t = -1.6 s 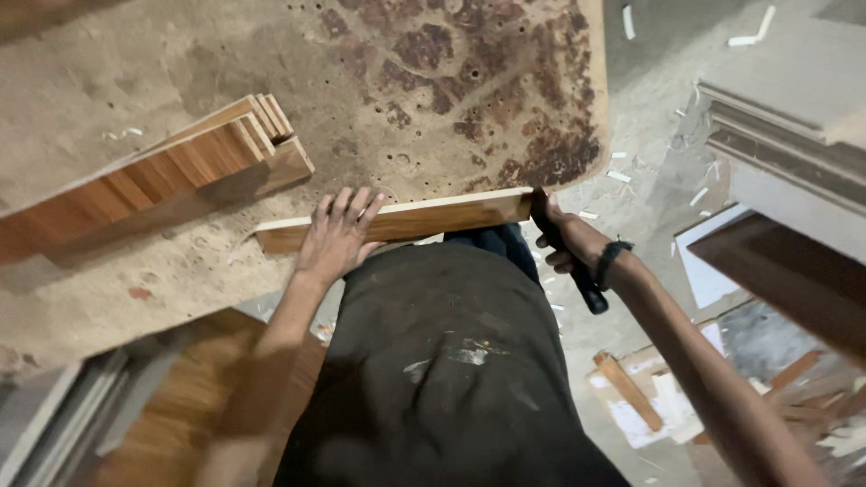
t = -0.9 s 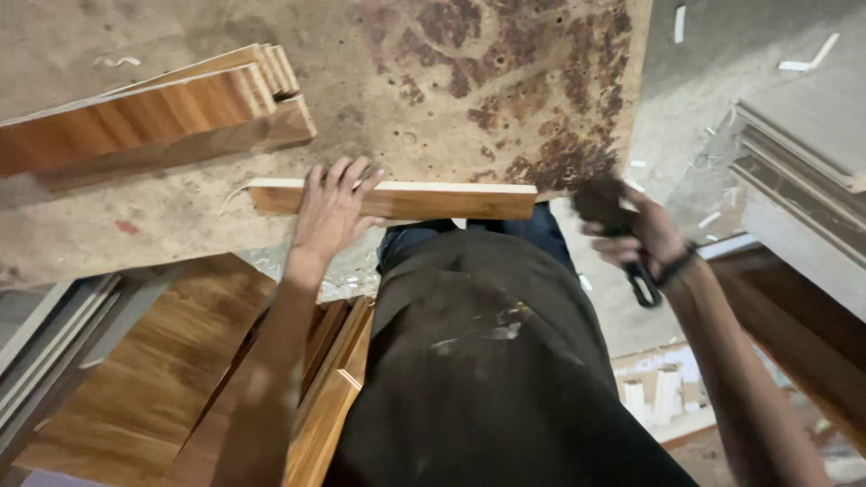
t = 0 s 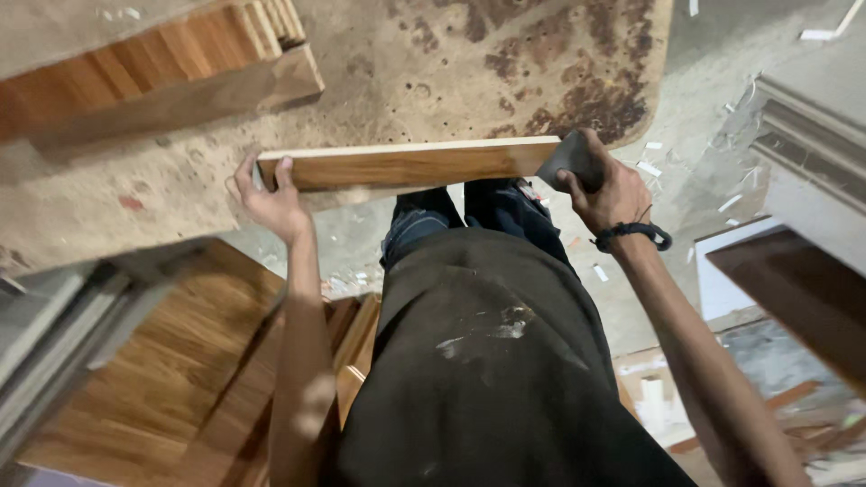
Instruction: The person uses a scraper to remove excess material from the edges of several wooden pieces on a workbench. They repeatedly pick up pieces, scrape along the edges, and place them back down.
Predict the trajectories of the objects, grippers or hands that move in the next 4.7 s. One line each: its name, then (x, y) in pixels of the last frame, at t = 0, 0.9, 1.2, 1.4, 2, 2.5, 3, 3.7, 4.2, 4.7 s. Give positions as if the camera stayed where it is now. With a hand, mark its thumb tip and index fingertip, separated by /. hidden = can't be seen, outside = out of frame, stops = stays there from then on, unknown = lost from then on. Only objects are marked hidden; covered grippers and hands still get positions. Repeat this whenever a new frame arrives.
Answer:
black-handled scraper: (587, 173) (279, 154) (358, 159) (497, 179) (250, 185) (315, 180) (307, 160) (307, 172) (610, 244) (673, 284)
wood-grain strip with pale edge: (409, 164) (369, 176) (343, 178) (331, 189) (313, 183) (285, 193) (269, 185) (266, 195) (326, 149) (408, 114)
left hand: (286, 159)/(256, 152) (239, 207)/(215, 181) (235, 209)/(205, 184) (235, 211)/(194, 191) (216, 221)/(194, 211) (223, 224)/(196, 206) (220, 228)/(176, 213) (228, 233)/(208, 220) (338, 143)/(341, 93) (443, 190)/(452, 118)
right hand: (560, 176)/(586, 128) (246, 172)/(258, 161) (313, 186)/(338, 164) (449, 185)/(448, 144) (226, 209)/(235, 184) (279, 205)/(278, 172) (279, 190)/(291, 165) (284, 208)/(298, 153) (615, 188)/(619, 208) (743, 241)/(694, 251)

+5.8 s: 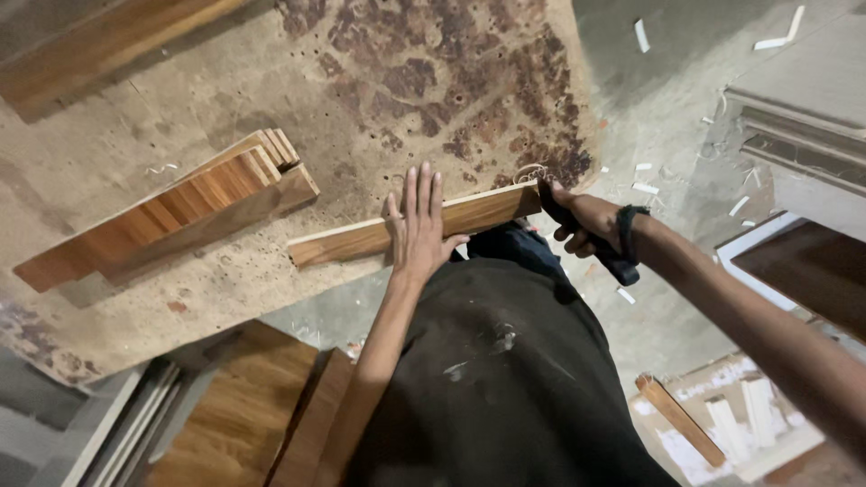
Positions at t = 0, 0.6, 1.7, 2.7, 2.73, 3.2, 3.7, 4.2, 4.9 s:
black-handled scraper: (579, 227) (563, 231) (660, 272) (579, 229) (577, 229) (564, 217) (552, 239) (442, 254) (405, 273)
wood-grain strip with pale edge: (417, 225) (408, 226) (427, 244) (417, 238) (414, 237) (409, 237) (370, 266) (344, 276) (327, 278)
left hand: (466, 241)/(432, 175) (460, 234)/(431, 172) (453, 259)/(455, 213) (303, 266)/(285, 256) (300, 263)/(284, 253) (294, 267)/(279, 255) (267, 273)/(255, 262) (274, 298)/(252, 285) (253, 305)/(238, 297)
right hand: (555, 184)/(556, 220) (552, 184)/(554, 230) (637, 262)/(662, 226) (556, 232)/(568, 189) (556, 231)/(567, 189) (542, 226)/(551, 186) (523, 248)/(509, 237) (399, 276)/(387, 251) (365, 289)/(367, 264)

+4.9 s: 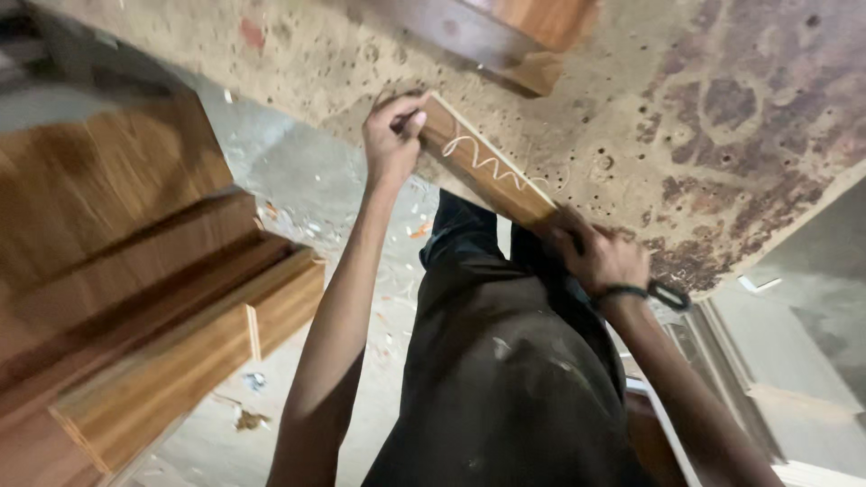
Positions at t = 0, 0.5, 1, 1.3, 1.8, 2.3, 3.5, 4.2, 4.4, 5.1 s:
black-handled scraper: (602, 260) (503, 159) (668, 250) (695, 288) (729, 352) (727, 237) (696, 349) (704, 436) (731, 443) (764, 387)
wood-grain strip with pale edge: (494, 173) (496, 175) (547, 197) (536, 197) (596, 234) (537, 153) (516, 37) stops
wood-grain strip with pale edge: outside outside outside outside outside outside outside (710, 340) (635, 237) (615, 245)
left hand: (424, 121)/(428, 100) (398, 123)/(410, 94) (437, 84)/(425, 85) (529, 130)/(511, 101) (571, 244)/(631, 235) (471, 122)/(507, 94) outside (745, 379)/(816, 372) (688, 298)/(747, 283) (679, 309)/(773, 267)
right hand: (547, 230)/(560, 210) (457, 146)/(472, 118) (663, 229)/(677, 244) (733, 269)/(730, 272) (706, 327)/(742, 359) (686, 228)/(732, 227) (781, 351)/(724, 329) (750, 450)/(724, 431) (771, 455)/(731, 424) (795, 365)/(746, 375)

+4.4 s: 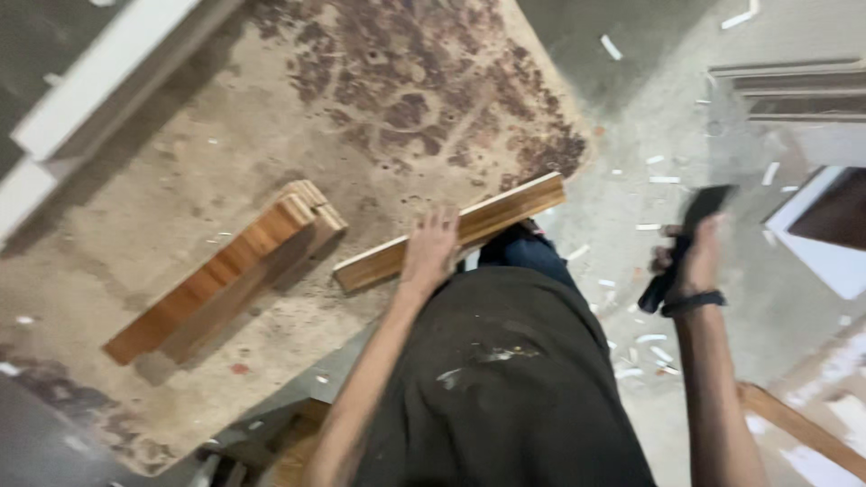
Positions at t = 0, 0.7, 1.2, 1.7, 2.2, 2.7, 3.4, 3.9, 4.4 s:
black-handled scraper: (686, 243) (615, 195) (611, 186) (626, 194) (677, 197) (760, 292) (667, 210) (556, 233) (665, 222)
wood-grain strip with pale edge: (452, 233) (456, 261) (457, 268) (454, 234) (452, 223) (446, 245) (448, 213) (415, 187) (444, 206)
left hand: (463, 248)/(460, 206) (508, 236)/(481, 163) (506, 240)/(481, 165) (515, 230)/(495, 152) (526, 260)/(524, 212) (511, 277)/(481, 272) (492, 244)/(475, 226) (487, 227)/(477, 193) (448, 236)/(426, 190)
right hand: (714, 212)/(670, 229) (600, 160)/(601, 203) (576, 155)/(585, 186) (639, 164)/(625, 177) (626, 224)/(702, 164) (701, 263)/(772, 221) (623, 210)/(623, 199) (531, 214)/(535, 225) (697, 203)/(677, 200)

